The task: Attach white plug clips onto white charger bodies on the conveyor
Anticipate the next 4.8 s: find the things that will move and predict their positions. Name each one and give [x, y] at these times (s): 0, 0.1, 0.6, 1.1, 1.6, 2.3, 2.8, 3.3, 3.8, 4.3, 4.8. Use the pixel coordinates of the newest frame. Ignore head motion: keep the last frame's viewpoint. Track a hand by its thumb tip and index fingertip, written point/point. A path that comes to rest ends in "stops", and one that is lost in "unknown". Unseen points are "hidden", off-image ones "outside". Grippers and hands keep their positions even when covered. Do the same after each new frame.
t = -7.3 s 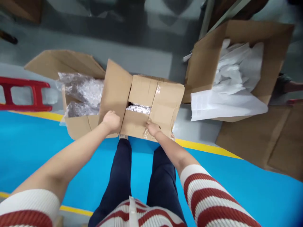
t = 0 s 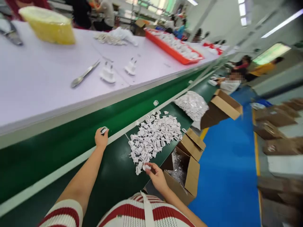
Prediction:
white charger body: [104, 131] [109, 134] [135, 205] outside outside outside outside outside outside outside outside
white plug clip: [147, 167] [147, 166] [160, 188] [138, 219] outside outside outside outside outside outside outside
left hand: [109, 131]/[106, 130] [112, 135]/[108, 133] [142, 211]/[135, 193] outside outside outside outside outside outside outside outside
right hand: [146, 170]/[145, 166] [146, 168]/[145, 164] [163, 186]/[155, 180] [139, 222]/[133, 209] outside outside outside outside outside outside outside

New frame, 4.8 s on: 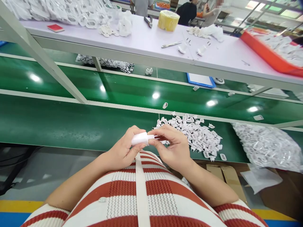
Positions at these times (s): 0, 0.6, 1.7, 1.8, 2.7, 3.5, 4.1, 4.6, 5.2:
white charger body: [140, 139] [135, 123] [98, 102] [96, 103] [113, 117] [111, 91] [102, 90] stops
white plug clip: [151, 137] [143, 120] [98, 98] [96, 97] [114, 115] [112, 89] [100, 87] stops
white charger body: [165, 105] [165, 105] [165, 105] [165, 105] [165, 105] [165, 105] [130, 76] [131, 118] [131, 128]
white plug clip: hidden hidden hidden hidden hidden [158, 129] [157, 128] [148, 121] [138, 124]
left hand: [142, 145]/[146, 135] [139, 125]/[138, 124] [117, 112]/[121, 113] [114, 112]/[118, 114] [119, 122]/[116, 120] [113, 95]/[111, 93] [131, 101]/[130, 99] [131, 123]/[131, 122] [132, 131]/[136, 126]
right hand: [151, 139]/[148, 137] [142, 126]/[142, 122] [123, 109]/[125, 117] [120, 112]/[123, 117] [146, 138]/[149, 136] [153, 134]/[154, 130] [154, 129]/[158, 130] [149, 118]/[147, 122] [138, 126]/[137, 123]

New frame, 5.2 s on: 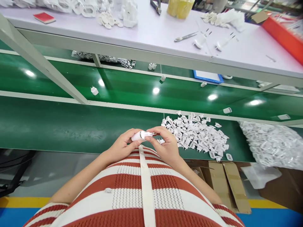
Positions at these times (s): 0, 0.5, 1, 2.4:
white charger body: [138, 136] [142, 139] [144, 136] [129, 87]
white plug clip: [148, 134] [154, 136] [154, 136] [123, 97]
left hand: [141, 141]/[144, 134] [145, 143]/[149, 136] [148, 143]/[150, 137] [125, 100]/[122, 97]
right hand: [148, 137]/[147, 133] [154, 139]/[154, 135] [153, 137]/[152, 135] [156, 141]/[158, 137]

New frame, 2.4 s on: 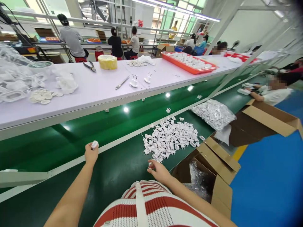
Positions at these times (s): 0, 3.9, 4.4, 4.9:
white charger body: [94, 146] hidden outside outside

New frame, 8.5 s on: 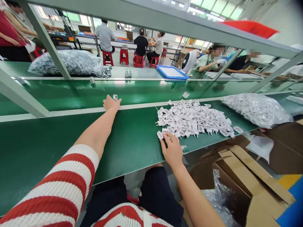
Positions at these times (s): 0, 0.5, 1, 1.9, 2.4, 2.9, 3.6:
white charger body: [115, 98] [133, 135] [127, 147] [124, 148] stops
white plug clip: [160, 135] [154, 141] [144, 144] [132, 145] [133, 145] [134, 144] [134, 139]
left hand: [118, 100]/[111, 97] [136, 136]/[137, 131] [136, 150]/[137, 144] [136, 150]/[135, 148] [136, 150]/[135, 148] [136, 150]/[134, 148] [134, 145]/[135, 140]
right hand: [161, 140]/[161, 134] [159, 141]/[155, 140] [144, 146]/[146, 141] [135, 143]/[133, 143] [135, 143]/[133, 142] [137, 143]/[135, 143] [141, 140]/[145, 129]

